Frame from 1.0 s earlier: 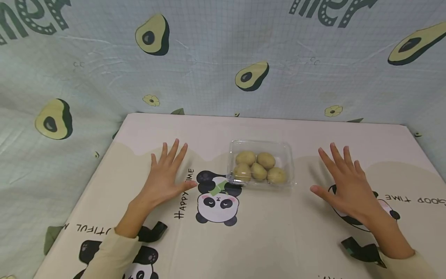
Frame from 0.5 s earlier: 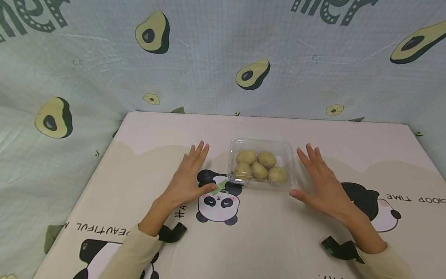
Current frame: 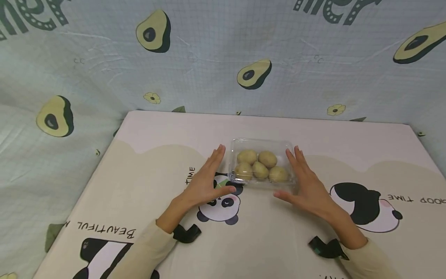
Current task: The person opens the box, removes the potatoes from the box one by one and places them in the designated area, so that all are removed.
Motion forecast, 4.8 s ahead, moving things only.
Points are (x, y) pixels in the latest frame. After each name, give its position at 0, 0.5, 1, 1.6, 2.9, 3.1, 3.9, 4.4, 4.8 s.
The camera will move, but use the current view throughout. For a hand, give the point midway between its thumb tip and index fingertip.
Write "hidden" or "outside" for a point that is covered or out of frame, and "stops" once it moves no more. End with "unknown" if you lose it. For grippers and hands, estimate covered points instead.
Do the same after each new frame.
left hand: (226, 166) (234, 166) (235, 165) stops
right hand: (278, 172) (277, 169) (277, 168) (278, 169) (277, 168) (277, 168) (279, 167) (280, 165) (280, 163)

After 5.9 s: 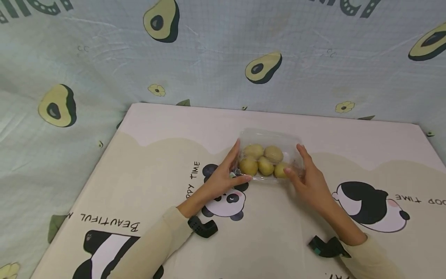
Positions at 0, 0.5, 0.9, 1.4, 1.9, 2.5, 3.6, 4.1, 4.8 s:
right hand: (288, 156) (290, 157) (297, 145) (304, 134) (304, 125) (297, 127) (295, 132) (296, 132) (292, 129)

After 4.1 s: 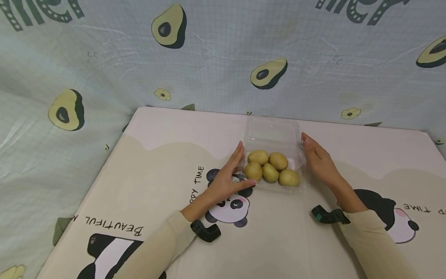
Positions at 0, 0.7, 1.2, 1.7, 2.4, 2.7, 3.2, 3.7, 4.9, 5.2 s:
small yellow potato: (253, 172) (253, 172) (253, 172) (253, 172) (253, 172) (253, 171) (254, 172) (254, 172) (269, 156) (275, 150)
right hand: (301, 137) (298, 135) (274, 148) (258, 163) (251, 169) (249, 172) (249, 174) (248, 174) (266, 156) (273, 150)

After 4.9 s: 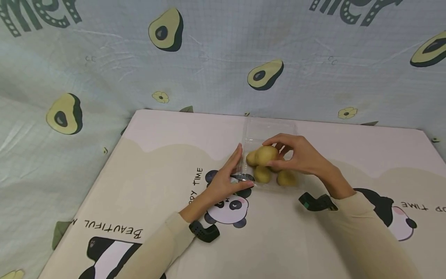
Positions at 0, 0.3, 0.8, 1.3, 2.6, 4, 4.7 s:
small yellow potato: (267, 156) (272, 150) (287, 139) (302, 134) (321, 130) (314, 135) (312, 134)
right hand: (263, 156) (270, 151) (287, 140) (300, 134) (319, 129) (313, 133) (309, 124)

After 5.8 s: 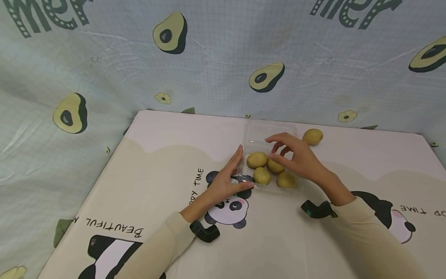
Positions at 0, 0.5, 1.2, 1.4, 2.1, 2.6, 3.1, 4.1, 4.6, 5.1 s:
small yellow potato: (257, 160) (257, 160) (257, 160) (257, 160) (255, 161) (254, 162) (254, 162) (273, 143) (296, 131) (321, 124)
right hand: (266, 150) (260, 157) (257, 156) (256, 158) (252, 161) (249, 161) (247, 162) (268, 145) (291, 132) (315, 125)

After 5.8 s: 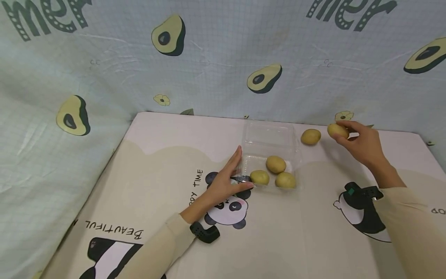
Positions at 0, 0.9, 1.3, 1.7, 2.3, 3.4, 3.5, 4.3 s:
small yellow potato: (338, 132) (330, 141) stops
right hand: (332, 129) (325, 140) (323, 141) (326, 142) (331, 135) (291, 148) (286, 151) (263, 170)

